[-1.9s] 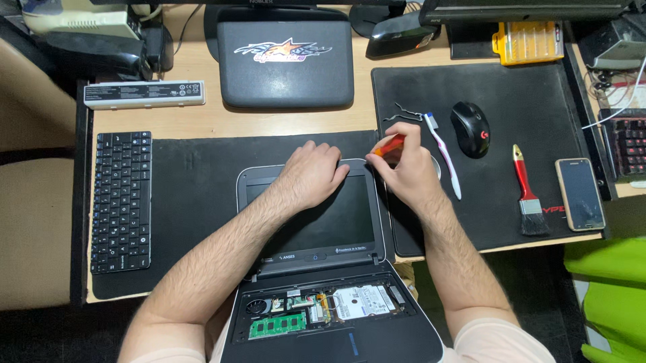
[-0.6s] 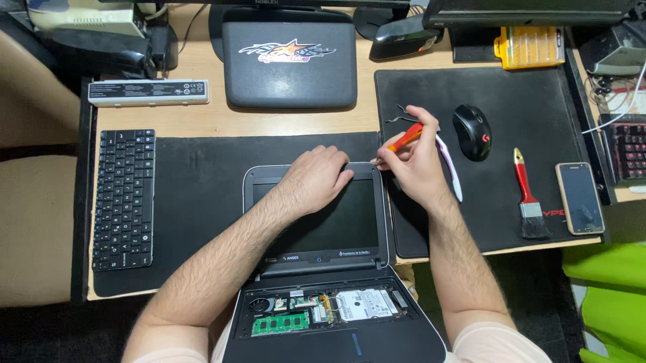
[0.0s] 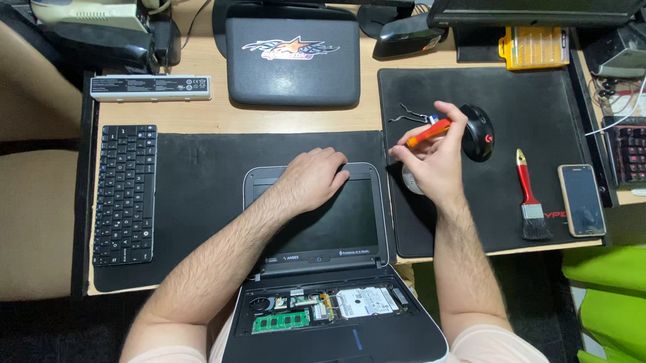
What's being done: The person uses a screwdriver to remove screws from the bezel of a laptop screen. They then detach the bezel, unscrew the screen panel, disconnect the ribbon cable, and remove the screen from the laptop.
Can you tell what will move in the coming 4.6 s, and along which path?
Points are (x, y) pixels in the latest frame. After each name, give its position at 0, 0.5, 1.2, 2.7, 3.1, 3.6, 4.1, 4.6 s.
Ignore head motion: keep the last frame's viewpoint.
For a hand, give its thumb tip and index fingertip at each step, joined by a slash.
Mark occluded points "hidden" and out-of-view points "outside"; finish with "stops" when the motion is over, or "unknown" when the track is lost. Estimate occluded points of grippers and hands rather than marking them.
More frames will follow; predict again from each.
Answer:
red and orange screwdriver: (425, 134) (417, 175) (404, 176) (259, 154) (259, 139) (250, 145) (238, 162) (236, 142)
left hand: (345, 172)/(343, 163) (336, 183)/(339, 167) (261, 168)/(261, 169) (239, 182)/(244, 181) (240, 182)/(243, 181) (239, 183)/(242, 181) (236, 183)/(240, 180) (248, 190)/(240, 184)
right hand: (395, 151)/(438, 104) (394, 181)/(437, 148) (378, 185)/(422, 147) (255, 169)/(255, 145) (250, 160)/(250, 129) (243, 168)/(239, 138) (244, 175)/(230, 153) (239, 165)/(213, 123)

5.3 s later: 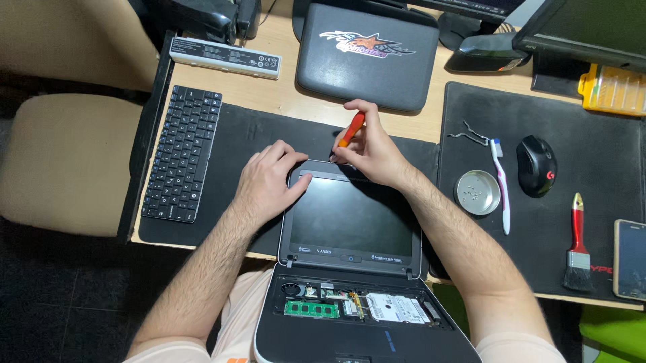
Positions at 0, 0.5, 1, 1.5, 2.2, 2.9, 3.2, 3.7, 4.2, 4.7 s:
red and orange screwdriver: (350, 131) (356, 134) (356, 134) (347, 143) (356, 127) (401, 140) (401, 140) (393, 142) (386, 150) (424, 129)
left hand: (306, 176)/(305, 160) (311, 175)/(309, 160) (315, 175)/(314, 161) (314, 174)/(313, 161) (318, 177)/(317, 162) (342, 180)/(341, 162) (342, 179)/(339, 163) (345, 178)/(340, 162) (347, 179)/(341, 161) (349, 185)/(338, 162)
right hand: (339, 151)/(344, 108) (346, 154)/(349, 118) (345, 153)/(350, 118) (341, 159)/(342, 131) (344, 150)/(349, 107) (386, 160)/(399, 114) (386, 160)/(398, 116) (384, 162)/(390, 128) (381, 165)/(382, 138) (418, 151)/(425, 118)

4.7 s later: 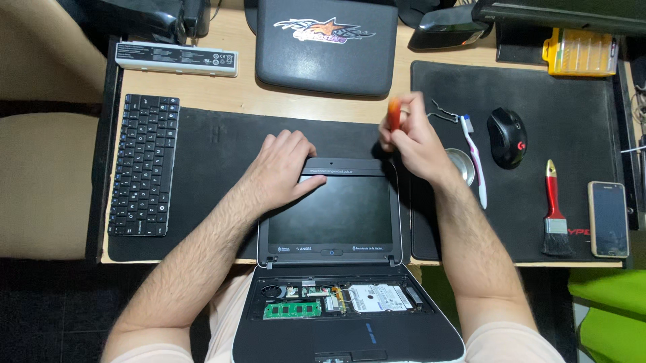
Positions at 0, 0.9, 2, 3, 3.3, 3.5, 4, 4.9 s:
red and orange screwdriver: (394, 115) (358, 156) (375, 161) (396, 172) (399, 177) (398, 186) (408, 205) (413, 213)
left hand: (325, 179)/(311, 157) (335, 178)/(303, 154) (335, 180)/(298, 160) (333, 180)/(293, 159) (327, 178)/(285, 156) (322, 175)/(280, 162) (309, 171)/(271, 163) (273, 197)/(262, 201)
right hand: (390, 138)/(393, 103) (349, 178)/(364, 153) (348, 181)/(388, 169) (375, 184)/(395, 174) (383, 185)/(396, 173) (387, 196)/(395, 170) (392, 208)/(405, 181) (398, 221)/(405, 221)

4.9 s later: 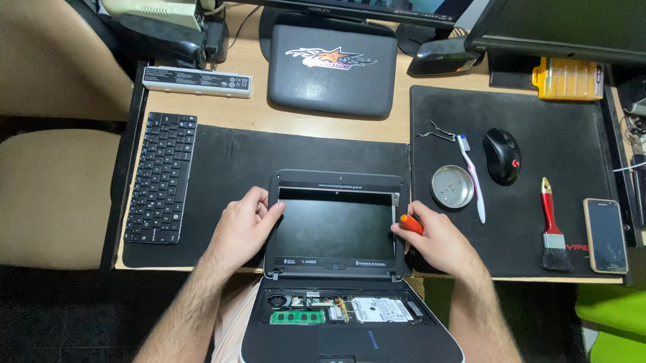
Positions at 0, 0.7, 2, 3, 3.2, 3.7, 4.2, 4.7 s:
red and orange screwdriver: (412, 224) (414, 239) (319, 214) (303, 220) (312, 222) (335, 224) (344, 224) (415, 209)
left hand: (279, 208)/(268, 212) (275, 231)/(271, 224) (275, 220)/(277, 205) (282, 228)/(275, 206) (284, 227)/(273, 206) (283, 226)/(273, 206) (280, 231)/(273, 216) (271, 248)/(273, 219)
right hand: (397, 232)/(404, 231) (399, 250)/(402, 241) (313, 221)/(314, 199) (298, 234)/(297, 227) (307, 235)/(307, 228) (330, 237)/(330, 230) (340, 232)/(332, 218) (410, 215)/(410, 188)

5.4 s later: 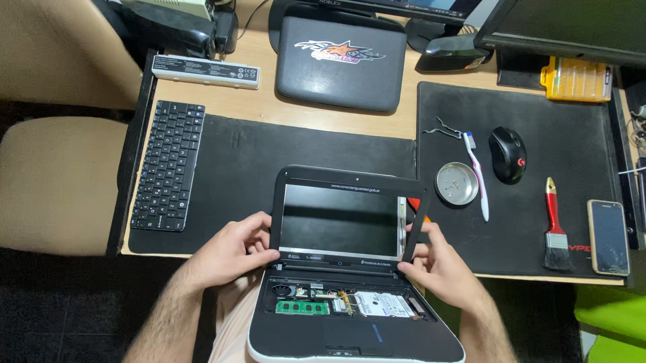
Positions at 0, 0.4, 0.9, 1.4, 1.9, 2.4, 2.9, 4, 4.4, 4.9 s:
black laptop screen bezel: (339, 260) (341, 255) (336, 237) (334, 232) (328, 210) (342, 206) (281, 180) (234, 150) stops
left hand: (277, 256)/(271, 239) (276, 247)/(266, 249) (269, 227)/(267, 226) (263, 225)/(267, 224) (250, 217)/(250, 195) (289, 254)/(287, 243) (251, 235)/(252, 227) (220, 213)/(217, 202) (214, 208)/(212, 202) (220, 214)/(221, 204)
right hand: (401, 266)/(404, 234) (411, 254)/(410, 224) (397, 247)/(402, 223) (400, 234)/(406, 204) (396, 191)/(394, 171) (395, 162)/(392, 141) (385, 200)/(386, 184) (391, 224)/(391, 221) stops

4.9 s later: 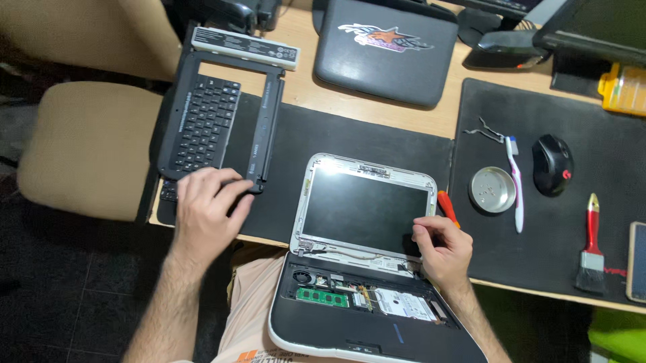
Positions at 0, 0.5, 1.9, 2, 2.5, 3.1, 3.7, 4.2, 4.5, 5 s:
red and orange screwdriver: (446, 207) (450, 206) (466, 182) stops
left hand: (248, 194)/(251, 185) (335, 194)/(335, 177) (351, 200)/(348, 181) (349, 192)/(348, 180) (338, 169)/(339, 171) (345, 193)/(342, 166) (340, 188)/(340, 165) (328, 187)/(326, 168) (311, 173)/(317, 166) (315, 179)/(318, 171)
right hand: (415, 225)/(416, 222) (444, 220)/(454, 206) (451, 184)/(487, 172) (450, 185)/(485, 173) (448, 185)/(485, 176) (455, 185)/(481, 168) (465, 169)/(466, 164) (477, 170)/(469, 160) (480, 166)/(464, 161) (465, 175)/(471, 165)

